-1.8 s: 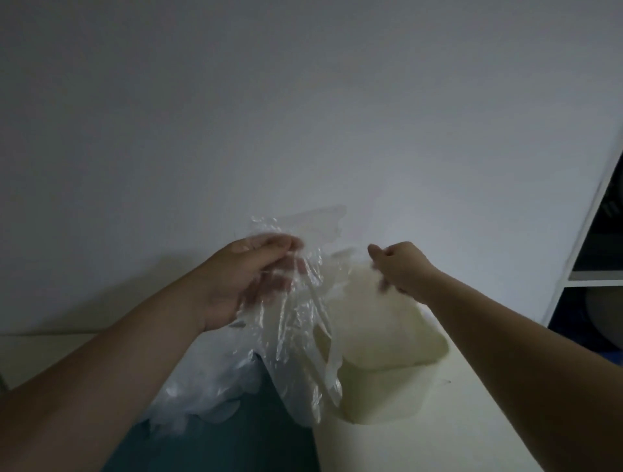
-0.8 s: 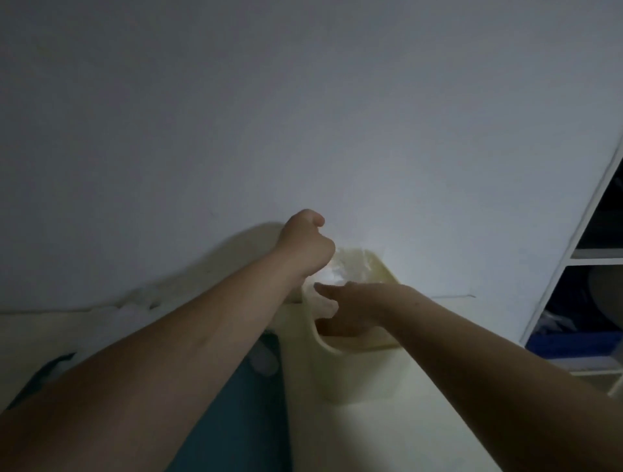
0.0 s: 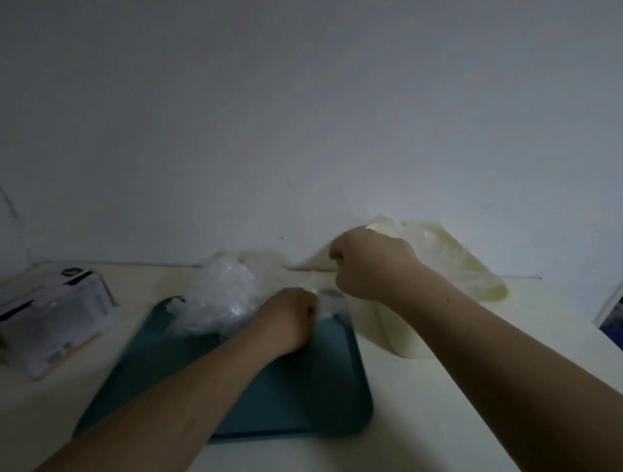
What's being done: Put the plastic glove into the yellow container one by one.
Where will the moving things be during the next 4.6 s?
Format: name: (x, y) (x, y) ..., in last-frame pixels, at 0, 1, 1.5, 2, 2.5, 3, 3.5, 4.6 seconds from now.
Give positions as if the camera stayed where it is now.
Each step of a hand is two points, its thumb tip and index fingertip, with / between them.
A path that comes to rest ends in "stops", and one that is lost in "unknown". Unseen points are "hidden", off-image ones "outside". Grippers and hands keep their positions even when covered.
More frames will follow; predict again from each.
clear plastic glove: (326, 305) (263, 296) (278, 286) (248, 268) (276, 273) (291, 238) (285, 243) (275, 333)
left hand: (308, 311)/(311, 320) (257, 257)/(241, 245) (245, 265)/(247, 261) (220, 250)/(218, 243) (240, 254)/(237, 242) (254, 255)/(245, 246) (267, 273)/(265, 272) (272, 289)/(261, 285)
right hand: (349, 268)/(335, 265) (288, 251)/(287, 263) (280, 246)/(278, 260) (289, 220)/(262, 240) (290, 239)/(282, 244) (308, 225)/(296, 229) (294, 230)/(289, 235) (280, 269)/(283, 279)

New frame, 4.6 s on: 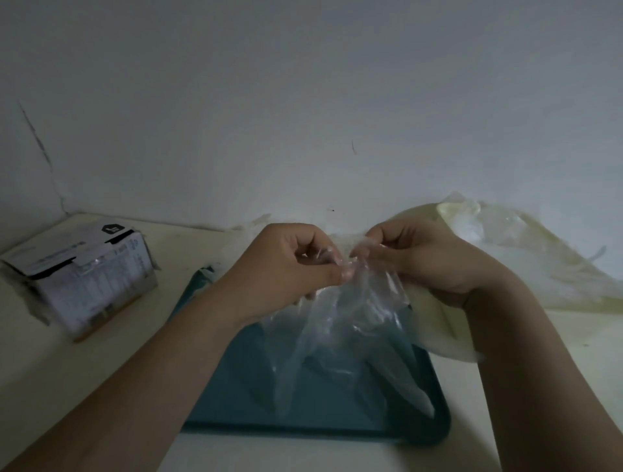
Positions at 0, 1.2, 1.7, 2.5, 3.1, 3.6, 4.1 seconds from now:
clear plastic glove: (350, 326) (357, 265) (388, 339) (519, 232) (531, 259) (486, 249) (543, 258)
left hand: (349, 274)/(335, 268) (313, 240)/(306, 232) (361, 250)/(354, 245) (493, 189)/(479, 194) (473, 232)/(485, 224) (483, 223)/(472, 225) (328, 295)/(320, 252)
right hand: (363, 253)/(358, 263) (381, 247)/(380, 258) (379, 213)/(364, 262) (531, 192)/(525, 209) (515, 223)/(523, 177) (459, 283)/(454, 262) (370, 242)/(371, 235)

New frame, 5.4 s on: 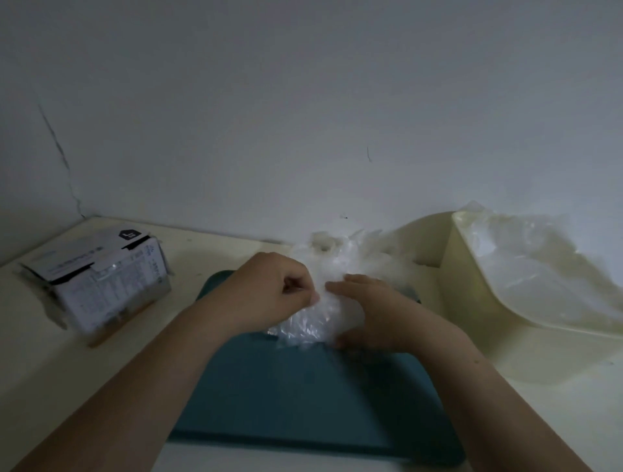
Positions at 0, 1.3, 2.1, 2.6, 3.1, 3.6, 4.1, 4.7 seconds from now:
clear plastic glove: (321, 307) (319, 271) (359, 315) (368, 330) (380, 363) (373, 368) (375, 286) (390, 343)
left hand: (316, 296)/(311, 300) (281, 215)/(287, 216) (310, 246)/(303, 252) (305, 256)/(300, 251) (306, 273)/(297, 287) (308, 308)/(316, 305) (316, 189)/(310, 203) (354, 272)/(366, 285)
right hand: (329, 336)/(325, 276) (392, 229)/(392, 250) (348, 260)/(364, 272) (358, 261)/(362, 273) (348, 324)/(364, 333) (338, 324)/(345, 328) (381, 243)/(375, 245) (382, 251)/(368, 257)

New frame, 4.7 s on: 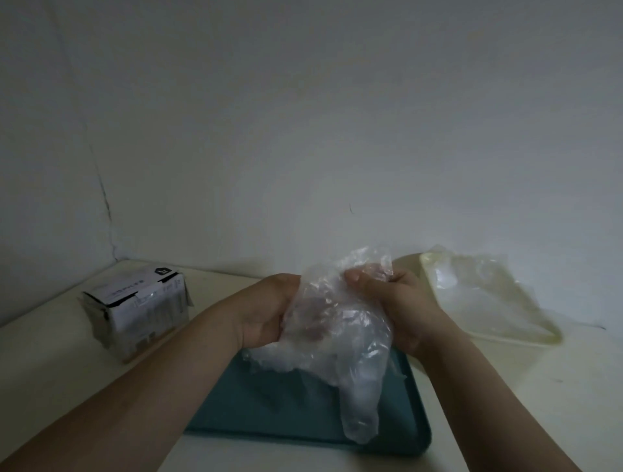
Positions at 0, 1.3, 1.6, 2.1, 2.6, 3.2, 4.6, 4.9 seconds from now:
clear plastic glove: (346, 331) (415, 272) (468, 282) (491, 300) (462, 288) (497, 294) hidden hidden
clear plastic glove: hidden hidden hidden hidden hidden hidden (298, 326) (319, 301)
left hand: (331, 293)/(339, 301) (388, 218)/(397, 228) (444, 197)/(454, 201) (459, 258)/(464, 260) (448, 249)/(446, 244) (347, 331)/(334, 301) (296, 305)/(298, 306) (330, 250)/(313, 248)
right hand: (349, 277)/(343, 284) (470, 243)/(477, 254) (484, 249)/(487, 234) (506, 256)/(501, 238) (437, 323)/(430, 305) (362, 277)/(363, 275) (294, 340)/(306, 312) (337, 270)/(334, 288)

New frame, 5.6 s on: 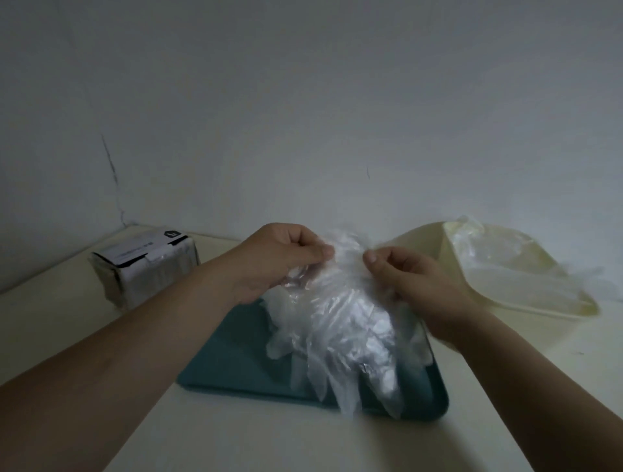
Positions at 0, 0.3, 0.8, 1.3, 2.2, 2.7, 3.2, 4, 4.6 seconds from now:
clear plastic glove: (350, 321) (347, 320) (319, 272) (337, 301) (459, 258) (484, 249) (488, 230) (489, 285) (513, 273)
left hand: (334, 254)/(326, 257) (338, 228)/(340, 249) (292, 214)/(298, 220) (321, 235)/(318, 238) (465, 193)/(461, 197) (453, 190)/(441, 199) (515, 145)/(507, 157) (447, 210)/(444, 203) (459, 240)/(460, 241)
right hand: (369, 252)/(364, 275) (358, 263)/(358, 280) (390, 254)/(384, 265) (396, 225)/(389, 246) (518, 205)/(514, 201) (524, 221)/(527, 229) (526, 218)/(534, 197) (457, 253)/(449, 257) (494, 243)/(477, 233)

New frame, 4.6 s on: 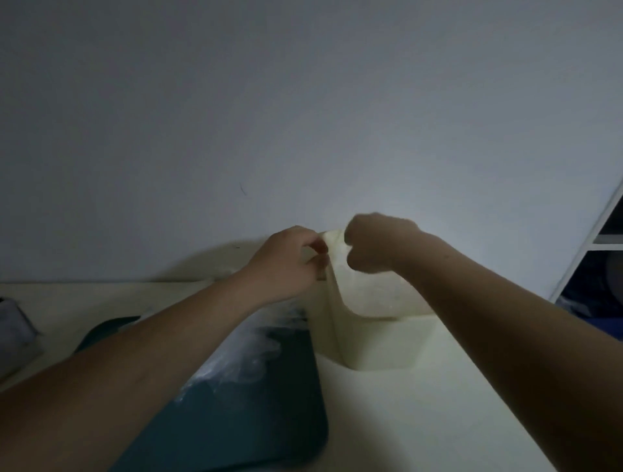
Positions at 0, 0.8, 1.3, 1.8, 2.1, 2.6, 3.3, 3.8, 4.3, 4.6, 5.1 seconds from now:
clear plastic glove: hidden (215, 334) (203, 296) (196, 292) (200, 283) (178, 285) (207, 362) (248, 392) (203, 353) (178, 357) (211, 332)
left hand: (327, 254)/(330, 254) (204, 320)/(206, 327) (175, 264)/(181, 266) (150, 254)/(156, 261) (181, 280)/(187, 284) (110, 255)/(112, 260) (184, 296)/(183, 302) (194, 366)/(197, 341) (161, 281)/(150, 293) (149, 282)/(144, 287) (160, 252)/(190, 261)
right hand: (357, 253)/(347, 243) (230, 314)/(223, 301) (210, 282)/(209, 283) (229, 275)/(230, 291) (237, 268)/(235, 284) (257, 275)/(256, 270) (191, 312)/(204, 323) (212, 343)/(231, 353) (194, 293)/(190, 299) (182, 300)/(187, 306) (218, 252)/(218, 269)

